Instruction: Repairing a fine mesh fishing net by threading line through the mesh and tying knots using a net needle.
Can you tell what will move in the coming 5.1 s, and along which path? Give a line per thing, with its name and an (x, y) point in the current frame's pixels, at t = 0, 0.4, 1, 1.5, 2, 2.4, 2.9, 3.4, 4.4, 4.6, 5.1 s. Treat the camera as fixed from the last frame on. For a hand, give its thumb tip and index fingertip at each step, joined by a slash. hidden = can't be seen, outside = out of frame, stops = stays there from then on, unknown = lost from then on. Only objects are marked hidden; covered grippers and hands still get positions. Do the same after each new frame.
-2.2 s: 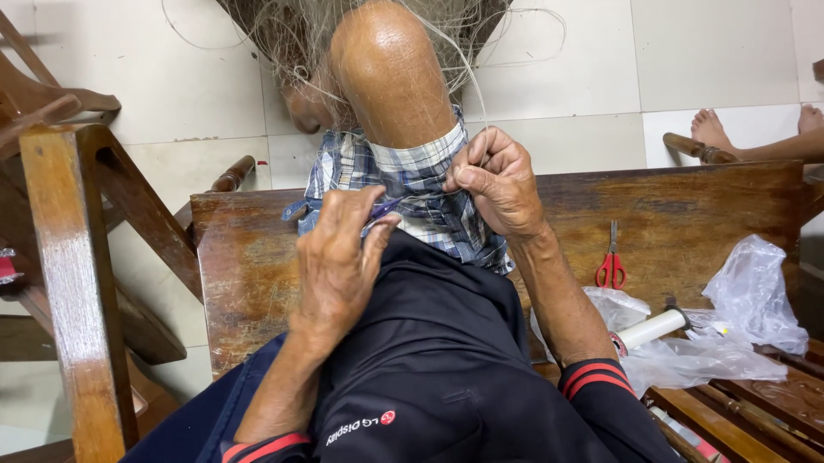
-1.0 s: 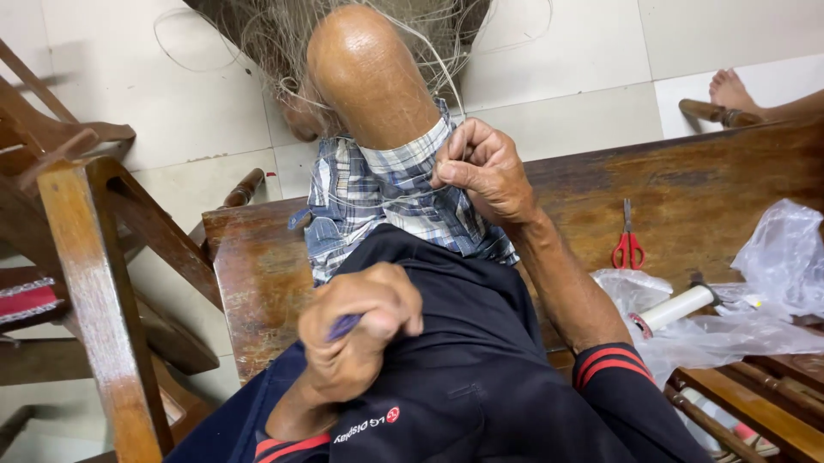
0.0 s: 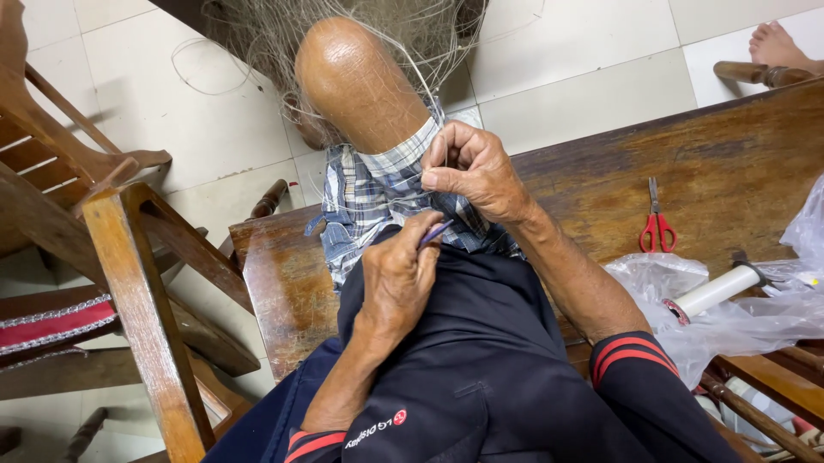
purple net needle: (431, 235) (428, 244) (443, 242) (406, 248) (344, 155) (357, 90) (357, 85) (353, 73) (321, 68) (316, 69) (322, 122)
fine mesh fishing net with white edge cord: (426, 186) (429, 183) (426, 178) (435, 185) (436, 186) (437, 184) (444, 185) (447, 184) (449, 183) stops
left hand: (435, 231)/(440, 216) (437, 235)/(442, 221) (444, 240)/(446, 227) (419, 241)/(423, 230) (351, 147)/(360, 144) (363, 94)/(366, 103) (369, 86)/(374, 88) (365, 71)/(362, 95) (335, 66)/(345, 71) (326, 69)/(344, 77) (334, 112)/(359, 91)
right hand: (420, 176)/(435, 157) (434, 164)/(445, 151) (456, 147)/(457, 138) (438, 184)/(460, 153) (443, 177)/(464, 150) (448, 168)/(462, 138) (456, 152)/(466, 127) (462, 148)/(471, 124) (470, 145)/(477, 128) (469, 144)/(478, 123) (468, 146)/(474, 114)

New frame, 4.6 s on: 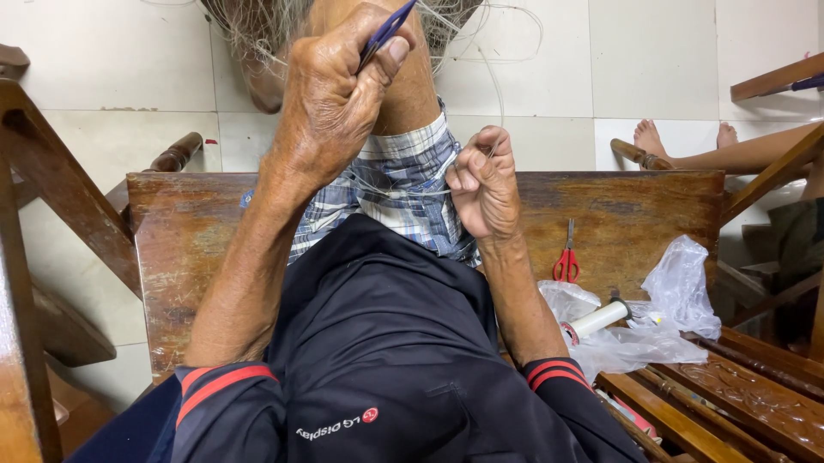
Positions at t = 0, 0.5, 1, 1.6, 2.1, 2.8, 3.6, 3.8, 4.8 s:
purple net needle: (386, 32) (389, 94) (460, 236) (461, 258) (464, 264) (422, 246) (360, 239) (375, 247) (312, 228)
left hand: (403, 37)/(409, 52) (417, 88)/(435, 73) (464, 226)/(479, 198) (454, 244)/(469, 235) (459, 256)/(473, 246) (429, 238)/(437, 228) (373, 217)/(383, 205) (393, 228)/(406, 219) (331, 202)/(342, 186)
right hand: (473, 155)/(484, 138) (471, 157)/(481, 128) (479, 154)/(474, 127) (493, 147)/(473, 132) (486, 150)/(469, 128) (474, 142)/(468, 145) (478, 147)/(478, 138) (473, 149)/(480, 124) (452, 159)/(471, 131)

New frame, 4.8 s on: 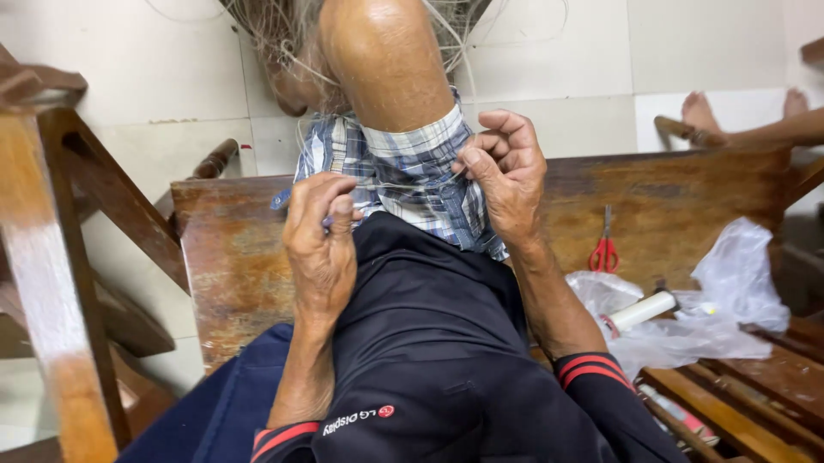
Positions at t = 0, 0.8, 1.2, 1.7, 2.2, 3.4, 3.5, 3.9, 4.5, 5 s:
purple net needle: (327, 224) (307, 227) (304, 232) (324, 247) (386, 242) (440, 199) (442, 202) (443, 203) (441, 208) (433, 179)
fine mesh fishing net with white edge cord: (453, 174) (457, 145) (456, 153) (399, 177) (399, 177) (366, 175) (362, 178) (357, 177) (359, 175) (373, 174)
left hand: (344, 198)/(355, 181) (331, 204)/(351, 198) (329, 211)/(353, 203) (346, 229)/(368, 196) (321, 266)/(365, 195) (297, 130)/(286, 116) (298, 127)/(291, 113) (321, 137)/(305, 121) (338, 136)/(337, 123) (339, 153)/(344, 148)
right hand: (466, 150)/(485, 120) (448, 145)/(452, 135) (453, 170)/(458, 150) (361, 264)/(353, 240) (411, 244)/(401, 234) (459, 213)/(447, 200) (460, 213)/(448, 200) (461, 214)/(448, 202) (459, 218)/(447, 208) (452, 194)/(443, 180)

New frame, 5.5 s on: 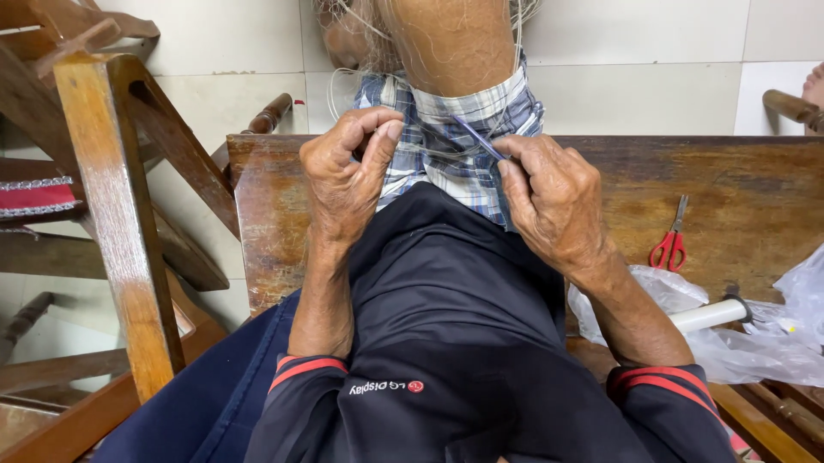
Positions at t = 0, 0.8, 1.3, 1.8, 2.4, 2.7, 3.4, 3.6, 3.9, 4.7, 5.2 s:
purple net needle: (483, 141) (473, 133) (456, 130) (428, 135) (421, 151) (436, 142) (524, 126) (608, 117) (749, 54) (661, 143) (764, 121)
fine mesh fishing net with white edge cord: (415, 147) (405, 141) (398, 142) (376, 137) (406, 158) (429, 149) (480, 133) (478, 138) (469, 140) (452, 134) (451, 126)
left hand: (396, 118)/(400, 116) (390, 108)/(393, 105) (389, 117)/(393, 113) (362, 109)/(366, 105) (428, 136)/(431, 131) (451, 130)/(456, 123) (466, 119)/(472, 113) (464, 117)/(470, 112) (462, 125)/(466, 120) (476, 135)/(453, 92) (477, 123)/(454, 92)
right hand: (504, 158)/(494, 144) (504, 150)/(493, 138) (491, 137)/(481, 131) (463, 137)/(448, 128) (451, 157)/(446, 140) (457, 156)/(450, 130) (504, 134)/(491, 135) (579, 121)/(547, 120) (721, 77)/(676, 81) (627, 154)/(634, 149) (658, 118)/(662, 132)

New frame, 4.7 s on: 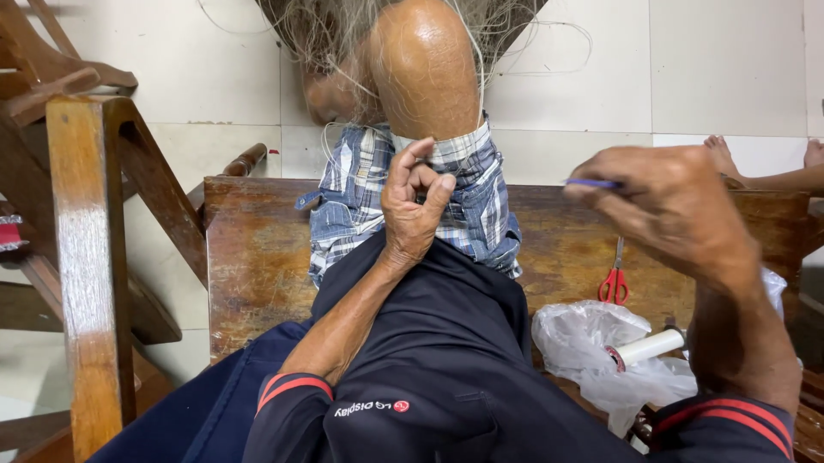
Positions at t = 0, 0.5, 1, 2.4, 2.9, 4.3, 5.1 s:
purple net needle: (595, 184) (656, 156) (675, 187) (726, 220) (756, 239) (577, 303) (578, 241)
fine mesh fishing net with white edge cord: (431, 174) (432, 167) (436, 169) (438, 168) (436, 169) (431, 146) (412, 145)
left hand: (449, 177)/(429, 143) (450, 168)/(430, 143) (452, 170)/(435, 158) (438, 172)/(435, 167) (432, 170)/(433, 179) (433, 148)/(432, 158) (409, 141)/(413, 156)
right hand: (571, 192)/(576, 189) (589, 154)/(593, 165) (603, 177)/(604, 173) (667, 213)/(658, 201) (691, 209)/(696, 229) (559, 300)/(574, 310) (560, 236)/(575, 259)

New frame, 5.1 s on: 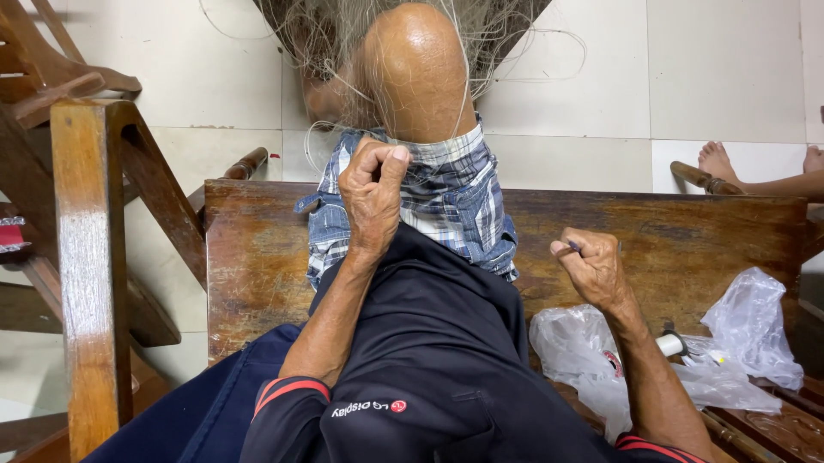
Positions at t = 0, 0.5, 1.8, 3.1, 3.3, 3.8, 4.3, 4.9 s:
purple net needle: (572, 247) (574, 243) (634, 216) (563, 165) (551, 150) (543, 155) (560, 158) (545, 170)
fine mesh fishing net with white edge cord: (406, 152) (395, 159) (400, 182) (435, 195) (425, 184) (425, 208) (432, 213) (421, 208)
left hand: (403, 148)/(407, 162) (390, 150)/(395, 166) (373, 165)/(381, 161) (375, 177)/(385, 169) (347, 176)/(356, 166) (336, 164)/(351, 157) (391, 164)/(394, 156) (341, 157)/(352, 163)
right hand: (554, 242)/(569, 265) (557, 236)/(571, 260) (598, 209)/(595, 191) (529, 157)/(520, 163) (519, 150)/(513, 156) (514, 150)/(508, 159) (528, 152)/(521, 161) (514, 162)/(508, 171)

